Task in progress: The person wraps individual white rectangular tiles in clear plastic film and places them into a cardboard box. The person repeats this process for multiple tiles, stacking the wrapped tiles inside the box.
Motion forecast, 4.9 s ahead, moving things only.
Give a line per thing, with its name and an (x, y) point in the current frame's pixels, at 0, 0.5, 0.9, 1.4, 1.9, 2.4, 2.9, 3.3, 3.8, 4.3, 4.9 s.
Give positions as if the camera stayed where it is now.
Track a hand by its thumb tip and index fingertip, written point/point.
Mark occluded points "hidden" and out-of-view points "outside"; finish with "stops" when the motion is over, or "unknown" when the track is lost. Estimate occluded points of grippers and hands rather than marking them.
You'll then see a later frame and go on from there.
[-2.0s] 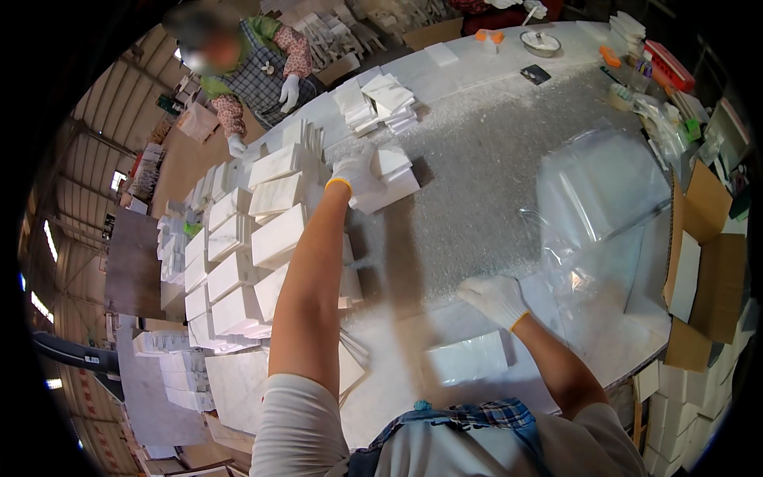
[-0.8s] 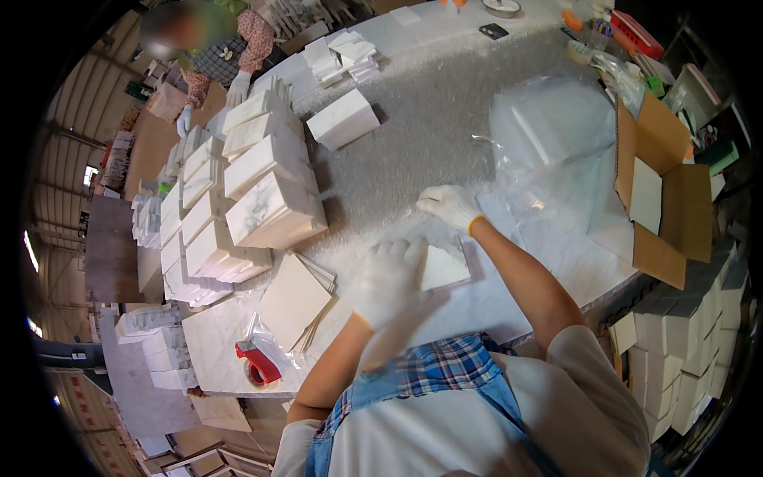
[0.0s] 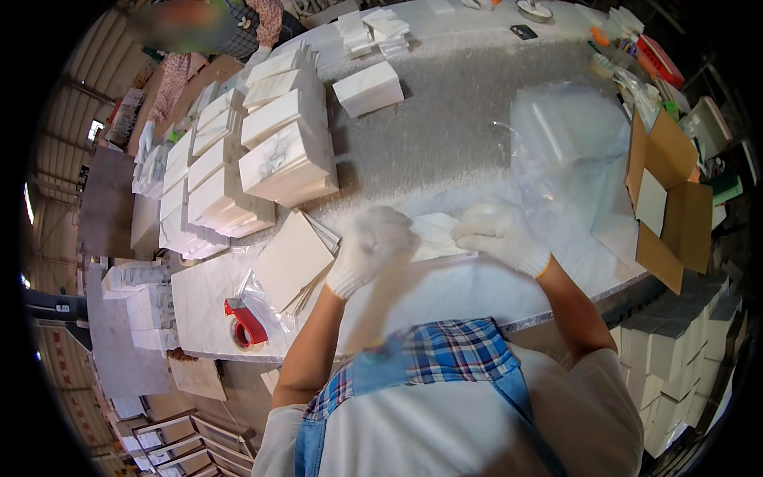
plastic-wrapped bundle of white tiles: (432, 238) (434, 236) (437, 235) (439, 232) (440, 237) (432, 237) (443, 272) (436, 287) (428, 279) (438, 311) (653, 218)
left hand: (406, 249)/(409, 240) (425, 255)/(417, 213) (422, 259)/(424, 218) (424, 256)/(423, 219) (431, 265)/(426, 217) (420, 240)/(410, 232) (427, 302)/(397, 253) (430, 320)/(400, 269) (420, 316)/(389, 247) (418, 339)/(413, 276) (628, 254)/(638, 167)
right hand: (464, 243)/(459, 236) (459, 268)/(459, 262) (463, 272)/(462, 262) (467, 254)/(466, 236) (500, 239)/(503, 220) (455, 224)/(457, 208) (465, 298)/(477, 235) (458, 322)/(480, 248) (472, 311)/(455, 247) (461, 345)/(453, 282) (664, 282)/(676, 203)

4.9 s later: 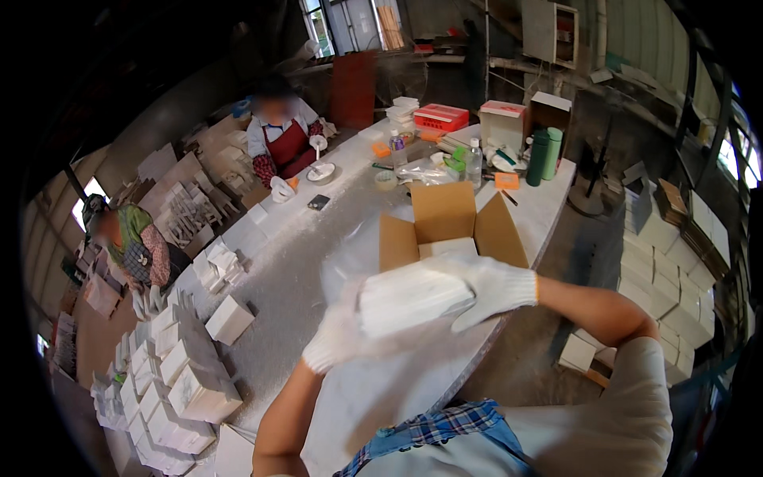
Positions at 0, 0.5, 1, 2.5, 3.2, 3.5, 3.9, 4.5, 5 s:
plastic-wrapped bundle of white tiles: (412, 299) (450, 235) (448, 235) (445, 245) stops
clear plastic film sheet: hidden hidden hidden hidden (369, 307) (382, 309) (388, 326) (363, 333) (368, 355)
left hand: (398, 346)/(372, 280) (433, 263)/(416, 216) (429, 263)/(418, 217) (337, 337)/(324, 333) (352, 412)/(349, 410) (357, 401)/(352, 396) (328, 321)/(313, 298) (316, 332)/(316, 332) (347, 402)/(347, 391)
right hand: (456, 332)/(428, 267) (481, 251)/(461, 208) (476, 254)/(460, 213) (455, 269)/(443, 248) (369, 330)/(370, 324) (384, 340)/(382, 332) (395, 358)/(391, 351) (391, 360)/(385, 350) (374, 364)/(371, 365)

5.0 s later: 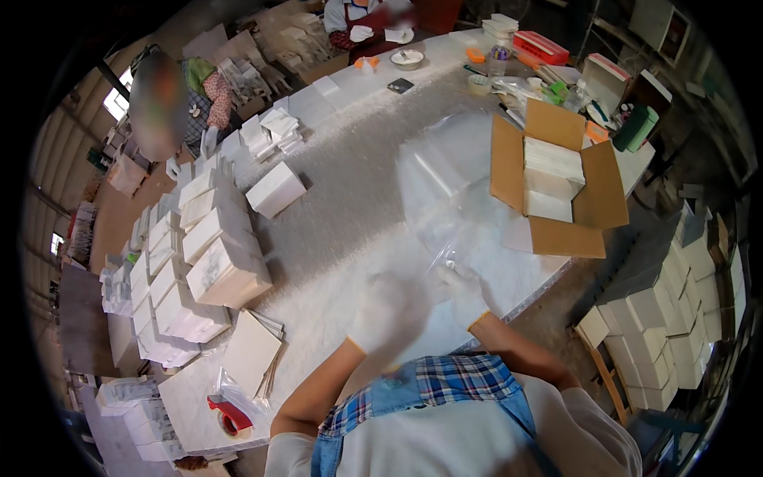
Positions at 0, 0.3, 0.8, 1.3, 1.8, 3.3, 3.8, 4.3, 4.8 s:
clear plastic film sheet: (439, 256) (437, 282) (444, 319) (477, 330) (557, 393) (578, 412) (574, 423) (575, 424) (567, 416)
left hand: (402, 304)/(407, 292) (408, 285)/(408, 269) (437, 301)/(445, 293) (466, 292)/(475, 286) (550, 336)/(552, 330) (575, 374)/(572, 369) (577, 385)/(573, 380) (579, 388)/(575, 382) (556, 382)/(556, 375)
right hand: (441, 268)/(435, 268) (454, 300)/(445, 302) (461, 341)/(460, 328) (501, 360)/(501, 351) (572, 402)/(571, 395) (608, 401)/(600, 398) (606, 402)/(593, 406) (606, 402)/(592, 410) (592, 403)/(589, 407)

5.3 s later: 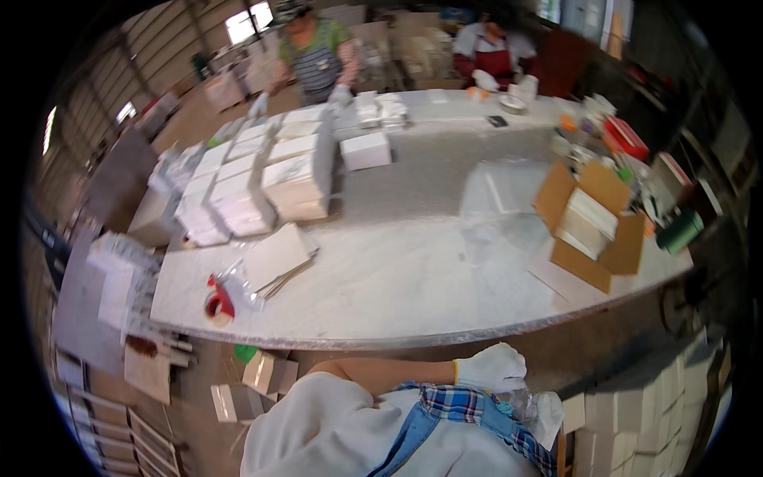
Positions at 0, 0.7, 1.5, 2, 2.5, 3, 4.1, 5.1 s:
clear plastic film sheet: (517, 405) (395, 314) (322, 257) (293, 229) (280, 213) (288, 223) (287, 214) (272, 198)
left hand: (516, 387)/(507, 380) (368, 288)/(366, 285) (284, 251)/(286, 246) (253, 207)/(254, 206) (237, 168)/(238, 167) (276, 146)/(275, 148) (309, 169)/(275, 151) (289, 199)/(266, 183)
right hand: (544, 397)/(534, 401) (458, 308)/(457, 310) (376, 204)/(378, 207) (362, 197)/(361, 199) (349, 203)/(349, 202) (348, 243)/(349, 241) (302, 160)/(305, 142) (310, 143)/(311, 149)

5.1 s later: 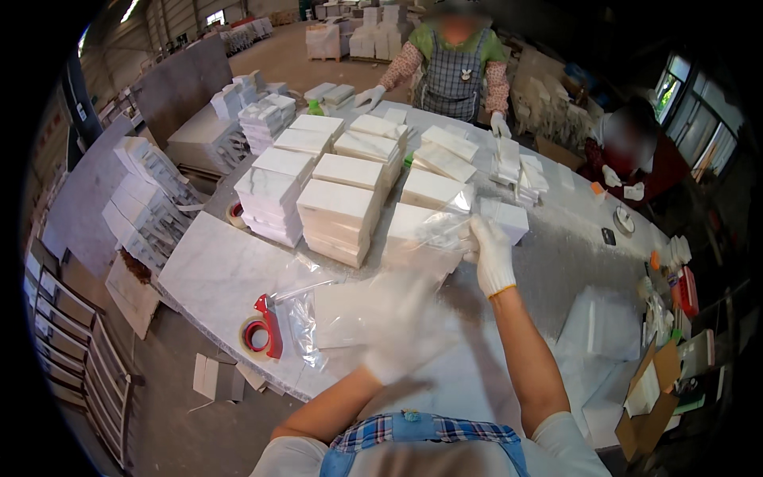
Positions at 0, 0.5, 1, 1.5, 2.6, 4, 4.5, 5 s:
clear plastic film sheet: (403, 272) (374, 325) (399, 381) (424, 391) (458, 380) (458, 349) (458, 350) (469, 348)
left hand: (436, 300)/(415, 267) (401, 332)/(400, 328) (412, 409)/(414, 396) (440, 443)/(435, 437) (463, 435)/(466, 436) (470, 394)/(475, 371) (465, 392)/(472, 366) (470, 390)/(476, 364)
right hand: (470, 217)/(465, 221) (491, 235)/(488, 239) (464, 284)/(460, 290) (454, 318)/(451, 313) (497, 331)/(492, 330) (485, 327)/(486, 325) (483, 331)/(481, 323) (488, 331)/(484, 332)

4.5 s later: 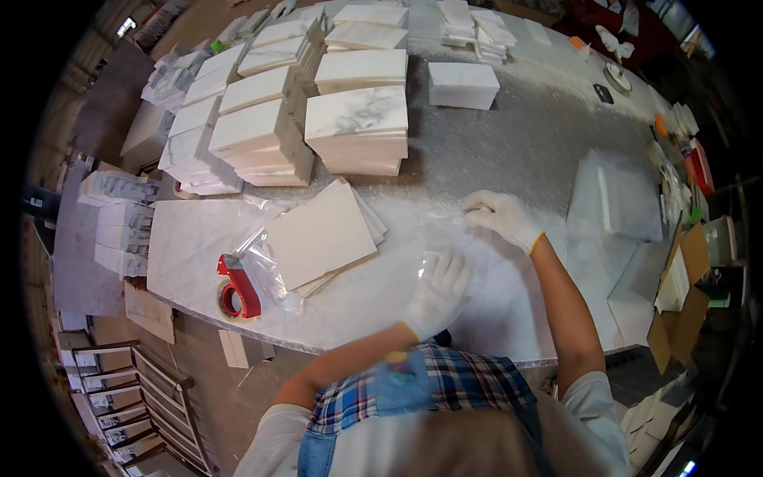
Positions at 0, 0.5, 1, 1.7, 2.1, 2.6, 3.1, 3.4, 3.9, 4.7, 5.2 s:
clear plastic film sheet: (435, 256) (447, 252) (462, 255) (458, 263) (465, 256) (466, 248) stops
white rectangular tile: (463, 76) (463, 76) (463, 76) (463, 76) (463, 76) (464, 73) (464, 76) (481, 83) (465, 258) (463, 289) (467, 286)
left hand: (468, 298)/(468, 265) (471, 296)/(470, 264) (475, 298)/(480, 268) (474, 345)/(479, 314) (471, 338)/(485, 326) (486, 103)/(485, 66) (451, 89)/(466, 58) (459, 87)/(465, 68) (445, 283)/(462, 228) (446, 305)/(457, 263) (452, 267)/(440, 240)
right hand: (472, 220)/(469, 211) (480, 219)/(476, 221) (475, 217)/(478, 214) (476, 209)/(487, 211) (476, 211)/(484, 214) stops

